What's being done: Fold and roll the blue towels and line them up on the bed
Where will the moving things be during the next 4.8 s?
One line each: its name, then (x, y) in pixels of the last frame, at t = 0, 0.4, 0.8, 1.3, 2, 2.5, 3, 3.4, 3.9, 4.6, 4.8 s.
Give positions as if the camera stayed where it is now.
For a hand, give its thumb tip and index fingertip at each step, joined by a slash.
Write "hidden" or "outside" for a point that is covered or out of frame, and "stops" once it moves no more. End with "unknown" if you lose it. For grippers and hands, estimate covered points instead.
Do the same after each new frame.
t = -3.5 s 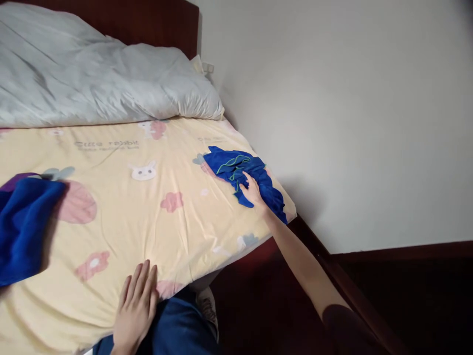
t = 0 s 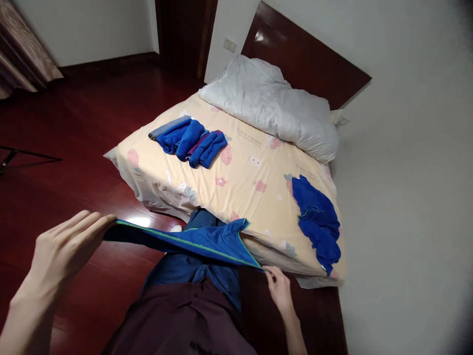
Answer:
blue towel with green trim: (196, 243) (231, 213) (274, 197) (280, 243) (304, 165) (264, 191) (259, 196) (252, 197) stops
left hand: (103, 229)/(119, 221) (149, 153)/(150, 153) (180, 138)/(181, 140) (218, 151)/(211, 151) (251, 109)/(250, 108) (207, 185)/(211, 185) (206, 193)/(204, 194) (227, 160)/(225, 157) (234, 151)/(226, 149) (247, 173)/(246, 165) (241, 162)/(238, 153)
right hand: (267, 271)/(260, 270) (347, 219)/(339, 214) (387, 248)/(378, 242) (386, 265)/(386, 262) (398, 213)/(394, 206) (303, 235)/(300, 235) (296, 247)/(291, 243) (294, 207)/(294, 203) (297, 192)/(296, 193) (268, 186)/(272, 180) (287, 189)/(292, 186)

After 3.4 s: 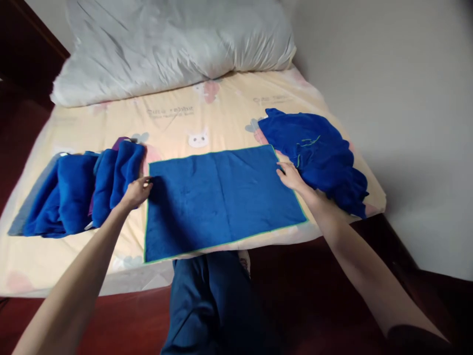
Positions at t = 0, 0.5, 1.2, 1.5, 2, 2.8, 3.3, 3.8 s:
left hand: (151, 183)/(152, 177) (155, 159)/(149, 161) (192, 176)/(186, 164) (174, 167)/(165, 157) (219, 205)/(217, 188) (166, 243)/(158, 225) (204, 321)/(208, 294) (208, 326)/(214, 308)
right hand: (278, 169)/(275, 163) (271, 143)/(271, 144) (232, 168)/(231, 156) (257, 151)/(260, 142) (228, 197)/(227, 182) (287, 209)/(290, 192) (244, 299)/(236, 280) (231, 294)/(228, 275)

